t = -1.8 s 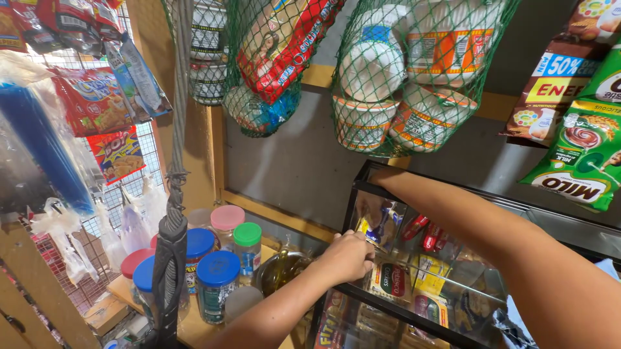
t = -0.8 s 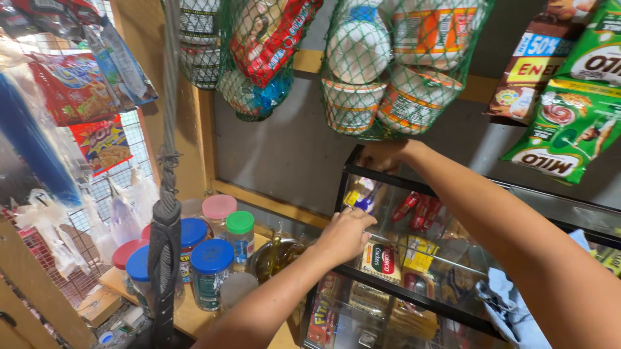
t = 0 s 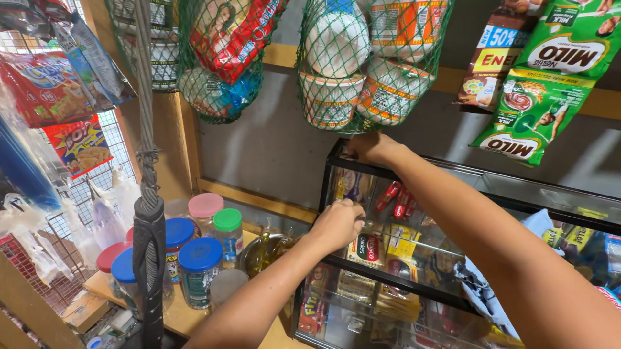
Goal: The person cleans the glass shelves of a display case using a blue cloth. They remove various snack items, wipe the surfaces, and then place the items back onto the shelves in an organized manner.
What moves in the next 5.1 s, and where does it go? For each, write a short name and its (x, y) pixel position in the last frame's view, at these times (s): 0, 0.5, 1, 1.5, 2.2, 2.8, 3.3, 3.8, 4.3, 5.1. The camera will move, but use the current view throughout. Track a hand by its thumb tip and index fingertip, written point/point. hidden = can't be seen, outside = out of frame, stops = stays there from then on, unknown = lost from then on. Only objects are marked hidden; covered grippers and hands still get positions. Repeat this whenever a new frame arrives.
light blue cloth: (485, 293) (485, 293) (485, 293) (485, 293) (543, 292) (573, 299) (545, 258) (517, 273) (423, 294) (362, 237)
blue and green snack packet: hidden (614, 317) (614, 317) (614, 317) (614, 317) (592, 302) (491, 252) (426, 250) (424, 227) (467, 259)
left hand: (363, 222)/(362, 216) (384, 196)/(382, 192) (403, 223)/(401, 199) (460, 249)/(460, 220) (512, 286)/(512, 256) (562, 333)/(569, 283) (482, 233)/(504, 242) (431, 246)/(419, 223) (429, 221)/(407, 201) (482, 252)/(466, 228)
right hand: (358, 161)/(352, 154) (397, 198)/(389, 182) (421, 248)/(416, 224) (493, 278)/(489, 251) (548, 312)/(562, 284) outside (536, 300)/(531, 270) (485, 309)/(488, 278) (433, 274)/(429, 251) (540, 202)/(548, 185)

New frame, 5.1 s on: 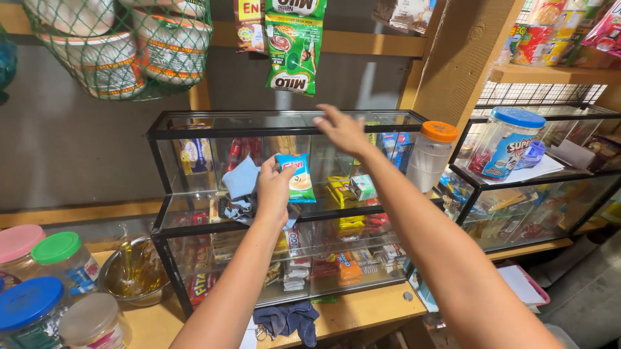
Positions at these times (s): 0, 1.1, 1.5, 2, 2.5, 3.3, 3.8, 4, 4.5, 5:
blue and green snack packet: (296, 178) (309, 179) (312, 180) (250, 179) (291, 167) (336, 153) (349, 140) (353, 131) (351, 100) (342, 134)
sliding glass lid panel: (354, 119) (348, 120) (342, 120) (271, 121) stops
left hand: (292, 166)/(282, 153) (306, 167)/(297, 155) (309, 169)/(300, 157) (249, 170)/(236, 159) (284, 156)/(273, 144) (310, 155)/(313, 146) (341, 144)/(332, 130) (344, 133)/(335, 122) (345, 102)/(342, 91) (340, 117)/(339, 108)
right hand: (322, 119)/(328, 107) (344, 105)/(357, 108) (338, 112)/(349, 114) (299, 115)/(309, 115) (322, 117)/(315, 108) (350, 159)/(348, 146) (372, 144)/(369, 138) (371, 139)/(373, 135) (382, 127)/(379, 116) (384, 140)/(380, 127)

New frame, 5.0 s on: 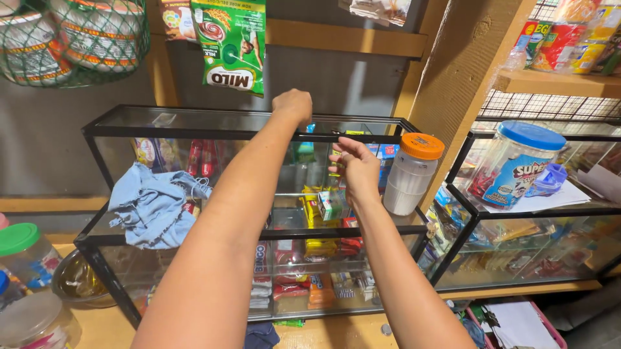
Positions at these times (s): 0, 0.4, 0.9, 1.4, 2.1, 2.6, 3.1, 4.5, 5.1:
blue and green snack packet: (307, 143) (303, 154) (309, 155) (302, 157) (297, 157) stops
small blue and green carton: (331, 205) (331, 205) (331, 205) (331, 205) (318, 186) (295, 138) (298, 99) (277, 160) (273, 168)
left hand: (301, 124)/(302, 114) (304, 128)/(307, 122) (307, 124)/(311, 121) (300, 125)/(303, 117) (315, 158)/(310, 147) (280, 134)/(283, 128) (267, 119)/(262, 110) (251, 152)/(259, 150) (248, 156)/(256, 154)
right hand: (343, 154)/(340, 140) (344, 160)/(339, 148) (339, 163)/(334, 153) (336, 176)/(335, 165) (318, 203)/(320, 169) (316, 141)/(317, 119) (313, 96)/(314, 88) (274, 147)/(284, 145) (273, 151)/(276, 147)

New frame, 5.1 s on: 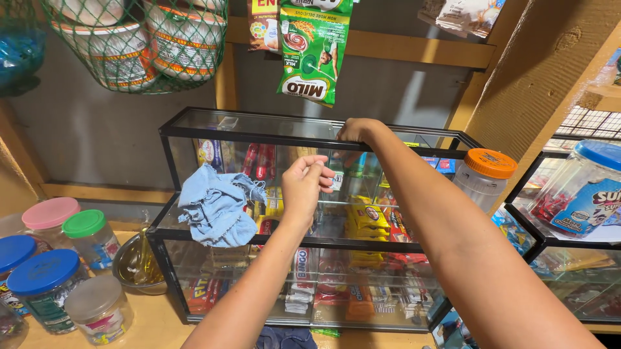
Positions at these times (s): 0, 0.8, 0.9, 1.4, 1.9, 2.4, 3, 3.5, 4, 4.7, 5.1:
small blue and green carton: (335, 174) (344, 179) (342, 180) (346, 181) (343, 172) (334, 166) (338, 170) stops
sliding glass lid panel: (279, 127) (279, 127) (279, 127) (279, 127) (279, 127) (279, 127) (279, 127) (284, 126) (305, 127) (397, 137) (408, 140)
left hand: (320, 162)/(327, 160) (323, 170)/(330, 167) (324, 170)/(331, 167) (327, 171)/(333, 169) (325, 172)/(332, 171) (326, 174)/(334, 173) (316, 154)/(322, 151) (258, 120)/(239, 110) (272, 123)/(261, 115) (387, 135)/(378, 119) (402, 144)/(395, 125)
right hand: (335, 158)/(337, 153) (349, 164)/(339, 156) (350, 164)/(338, 158) (344, 165)/(339, 157) (341, 162)/(343, 157) (333, 154)/(338, 159) (337, 117)/(334, 120) (316, 163)/(310, 142) (338, 170)/(342, 137) (395, 179)/(415, 145) (395, 185)/(410, 149)

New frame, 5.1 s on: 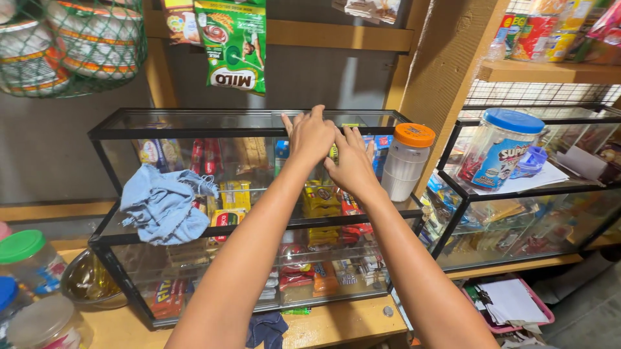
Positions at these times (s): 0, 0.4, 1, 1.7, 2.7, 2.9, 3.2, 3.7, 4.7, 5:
light blue cloth: (165, 204) (165, 204) (275, 112) (337, 123) (377, 118) (359, 117) (289, 125) (206, 128) (215, 131) (242, 121)
left hand: (326, 123)/(320, 107) (209, 180)/(203, 164) (260, 125)/(273, 106) (354, 123)/(354, 117) (390, 114)/(389, 105) (365, 118)/(363, 108) (301, 112)/(298, 104) (228, 114)/(221, 104) (221, 114)/(217, 113) (247, 115)/(245, 117)
right hand: (325, 161)/(334, 127) (278, 193)/(281, 163) (280, 142)/(285, 116) (344, 158)/(348, 144) (396, 168)/(433, 144) (394, 167)/(434, 145) (335, 141)/(354, 114) (286, 132)/(296, 119) (270, 144)/(277, 123) (273, 145)/(277, 125)

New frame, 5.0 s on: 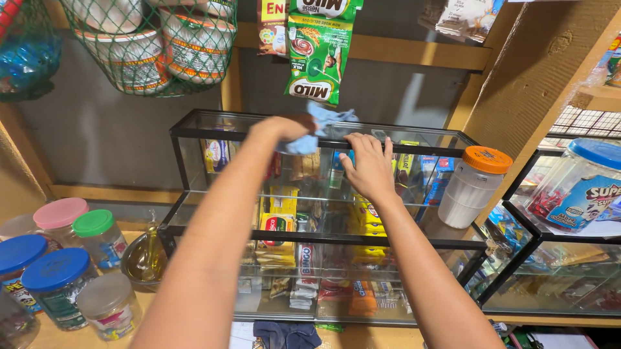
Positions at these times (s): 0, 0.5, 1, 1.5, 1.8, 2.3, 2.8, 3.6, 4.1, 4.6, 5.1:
light blue cloth: (310, 130) (226, 130) (331, 126) (434, 134) (435, 137) (432, 202) (209, 188) (430, 173) (329, 169) (147, 170) (267, 184)
clear jar with orange lid: (472, 187) (472, 187) (472, 187) (478, 188) (521, 192) (529, 188) (478, 195) stops
left hand: (314, 125)/(310, 126) (239, 111)/(236, 111) (375, 135)/(368, 137) (472, 145)/(462, 144) (486, 154)/(481, 148) (448, 227)/(445, 227) (220, 211)/(247, 201) (419, 186)/(434, 166) (315, 190)/(321, 166) (134, 155)/(114, 150) (264, 173)/(241, 174)
right hand: (341, 157)/(348, 138) (340, 163)/(350, 138) (381, 187)/(390, 157) (456, 186)/(531, 170) (497, 187)/(584, 179) (502, 185)/(597, 178) (455, 193)/(529, 177) (411, 206)/(432, 190) (360, 205)/(368, 191) (306, 209)/(310, 198) (312, 197)/(315, 176)

